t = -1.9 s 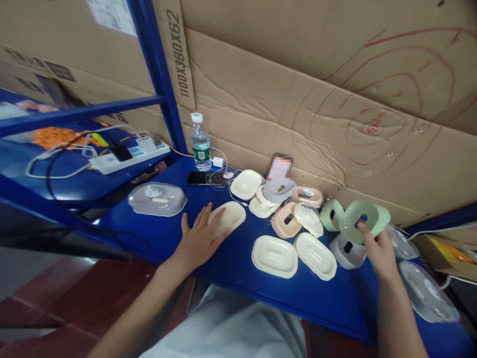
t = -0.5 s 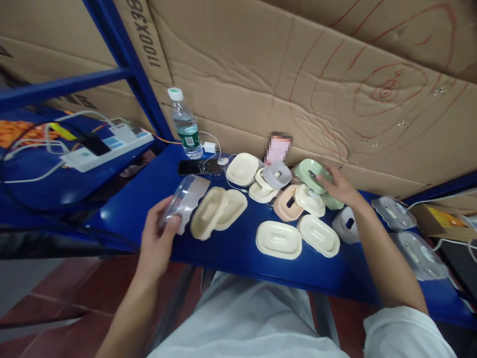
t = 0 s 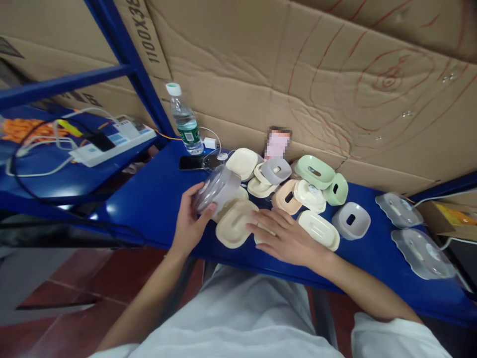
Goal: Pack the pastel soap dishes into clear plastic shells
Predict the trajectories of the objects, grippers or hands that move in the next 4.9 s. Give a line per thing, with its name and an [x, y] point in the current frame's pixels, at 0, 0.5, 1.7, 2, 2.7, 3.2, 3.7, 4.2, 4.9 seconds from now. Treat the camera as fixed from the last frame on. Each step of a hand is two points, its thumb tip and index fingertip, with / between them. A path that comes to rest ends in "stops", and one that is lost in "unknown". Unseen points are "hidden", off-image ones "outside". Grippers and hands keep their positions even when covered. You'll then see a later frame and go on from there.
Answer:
clear plastic shell with sticker: [214, 191] [227, 201] [206, 186] [199, 187] stops
lavender slotted soap dish: [220, 194] [252, 225] [281, 211] [250, 206] [225, 191] stops
clear plastic shell with sticker: [423, 253] [423, 253] [423, 253] [423, 253] [423, 253] [413, 243] [418, 248] [386, 240] [273, 199]
lavender slotted soap dish: [423, 255] [423, 255] [423, 255] [423, 255] [423, 255] [412, 246] [417, 250] [385, 242] [261, 240]
left hand: [214, 203]/[203, 186] [208, 212]/[224, 205] [228, 214]/[225, 191] [217, 221]/[215, 199] [212, 223]/[211, 207] [265, 258]/[270, 255] [267, 251]/[272, 249] [277, 272]/[286, 246] [262, 274]/[251, 215]
right hand: [259, 240]/[247, 224] [265, 229]/[257, 231] [294, 227]/[284, 214] [264, 217]/[249, 212] [305, 216]/[305, 196] [397, 244]/[413, 237] [400, 251]/[441, 248] [373, 253]/[407, 236] [279, 226]/[281, 184]

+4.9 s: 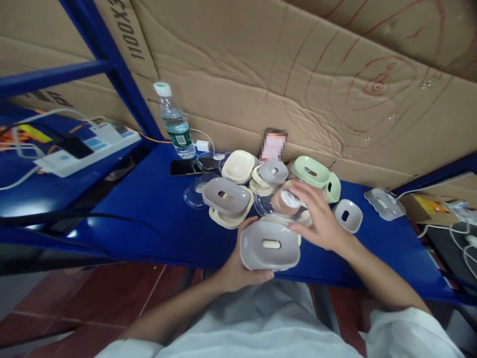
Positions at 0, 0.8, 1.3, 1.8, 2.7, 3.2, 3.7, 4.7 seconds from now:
clear plastic shell with sticker: [282, 203] [250, 177] hidden hidden hidden hidden hidden hidden
lavender slotted soap dish: [270, 245] [267, 246] [308, 232] [325, 186] [298, 161] stops
cream soap dish base: [271, 265] [268, 266] [265, 251] [238, 200] [214, 155] [215, 155] [210, 157] [210, 157]
clear plastic shell with sticker: [385, 203] [385, 203] [385, 203] [385, 203] [381, 201] [380, 200] [360, 184] [238, 157]
lavender slotted soap dish: [384, 205] [384, 205] [384, 205] [384, 205] [380, 203] [379, 202] [358, 184] hidden
left hand: [273, 278]/[255, 218] [270, 276]/[252, 217] [272, 289]/[255, 216] unknown
right hand: [285, 228]/[285, 187] [245, 179]/[240, 161] [316, 272]/[293, 239] [320, 204]/[321, 187] [359, 175]/[355, 169] [371, 201]/[388, 194] [360, 187]/[364, 175] [229, 165]/[230, 145]

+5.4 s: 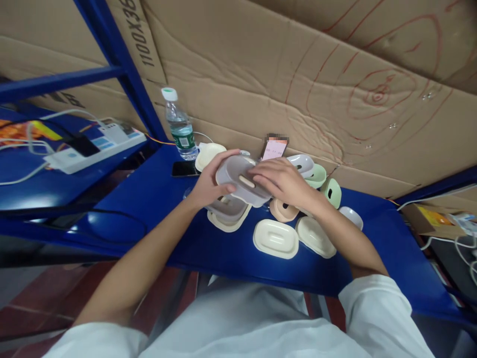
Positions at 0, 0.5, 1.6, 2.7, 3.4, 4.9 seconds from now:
clear plastic shell with sticker: [193, 195] [193, 195] [193, 195] [193, 195] [193, 195] [192, 208]
lavender slotted soap dish: [227, 207] [227, 207] [227, 207] [227, 207] [229, 202] [266, 252]
cream soap dish base: [276, 239] [276, 239] [276, 239] [276, 239] [269, 256] [263, 268]
lavender slotted soap dish: [242, 180] [257, 173] [298, 209] [312, 196] stops
cream soap dish base: [244, 196] [251, 194] [221, 155] stops
left hand: [234, 191]/[237, 152] [244, 202]/[244, 154] [226, 166]/[214, 158] [268, 232]/[282, 226] [218, 229]/[225, 210] [198, 228]/[188, 213]
right hand: [250, 184]/[241, 177] [271, 179]/[256, 173] [308, 226]/[298, 215] [349, 227]/[344, 212] [272, 284]/[264, 267] [279, 274]/[272, 258]

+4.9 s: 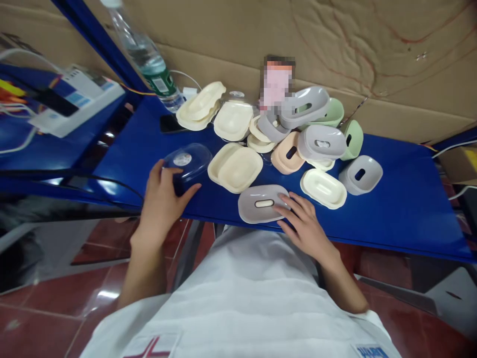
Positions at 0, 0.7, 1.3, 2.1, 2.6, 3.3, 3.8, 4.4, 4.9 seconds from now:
clear plastic shell with sticker: [186, 164] [264, 200] [263, 200] [276, 191] [274, 193] [276, 193] [304, 192] [301, 187] [341, 184]
lavender slotted soap dish: [264, 203] [264, 203] [263, 203] [275, 195] [273, 196] [275, 196] [303, 195] [300, 190] [338, 187]
cream soap dish base: [240, 169] [240, 169] [240, 169] [240, 169] [240, 169] [240, 169] [238, 172] [272, 217] [268, 216]
left hand: [196, 183]/[184, 169] [256, 222]/[256, 212] [252, 223]/[251, 216] [260, 212]/[269, 203] [259, 213]/[266, 206] [259, 212]/[268, 204] [233, 197]/[231, 189] [250, 232]/[251, 228] [248, 230]/[247, 226]
right hand: [280, 223]/[272, 209] [283, 219]/[280, 197] [282, 220]/[272, 210] [291, 212]/[285, 196] [286, 214]/[282, 197] [286, 214]/[283, 196] [312, 215]/[317, 196] [305, 208]/[312, 189] [331, 211]/[360, 197]

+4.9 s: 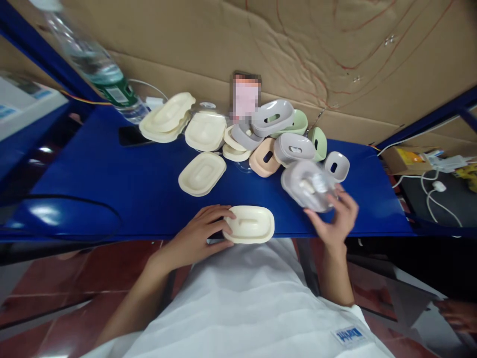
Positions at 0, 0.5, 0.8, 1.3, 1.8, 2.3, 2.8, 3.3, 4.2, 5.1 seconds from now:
clear plastic shell with sticker: [312, 184] [360, 188] stops
lavender slotted soap dish: [309, 187] [359, 190] stops
cream soap dish base: [249, 224] [248, 218] [249, 214] [249, 213] [245, 209] [249, 217] [247, 219] [247, 219] [248, 219] hidden
peach slotted soap dish: [265, 158] [265, 158] [265, 158] [265, 158] [259, 179] [249, 202] [246, 204] stops
clear plastic shell with sticker: hidden hidden hidden hidden hidden [304, 169] [304, 169] [300, 171] [271, 163] [246, 200]
left hand: [232, 241]/[230, 236] [232, 235]/[232, 232] [232, 229]/[238, 226] [232, 228]/[240, 225] [230, 222]/[237, 202] [229, 220]/[235, 209] [232, 220]/[231, 211] [231, 220]/[231, 212] [232, 220]/[232, 207] [232, 222]/[236, 201]
right hand: [307, 209]/[328, 193] [349, 198]/[370, 193] [351, 198]/[360, 192] [277, 195]/[276, 177] [273, 201]/[262, 190] [264, 224]/[254, 209] [257, 224]/[246, 214] [295, 183]/[293, 164] [275, 164]/[266, 156] [266, 223]/[255, 200]

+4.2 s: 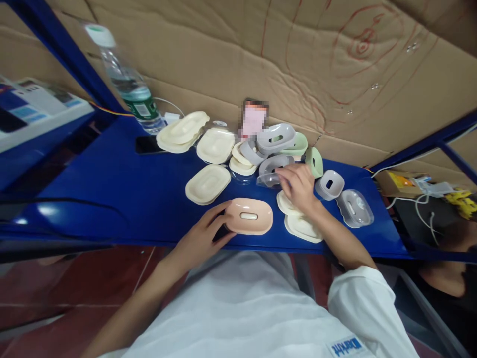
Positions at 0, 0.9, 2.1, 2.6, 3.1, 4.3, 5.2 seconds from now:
cream soap dish base: [208, 184] [208, 184] [208, 184] [208, 184] [208, 184] [230, 209] [236, 213]
lavender slotted soap dish: [277, 164] [277, 164] [277, 164] [277, 164] [277, 164] [275, 188] [266, 197]
peach slotted soap dish: [249, 216] [248, 217] [218, 229] [156, 213] [133, 187] [129, 184] [129, 184]
clear plastic shell with sticker: [274, 178] [249, 211] [219, 226] [154, 209] [129, 183] [126, 180] [126, 180]
left hand: [233, 230]/[234, 217] [233, 232]/[239, 211] [207, 247]/[200, 240] [163, 235]/[133, 226] [161, 202]/[124, 178] [228, 226]/[235, 221] [231, 226]/[233, 207]
right hand: [278, 179]/[270, 172] [266, 235]/[257, 212] [269, 235]/[266, 217] [263, 238]/[254, 230] [262, 239]/[253, 231] [269, 206]/[268, 202] [286, 213]/[285, 199]

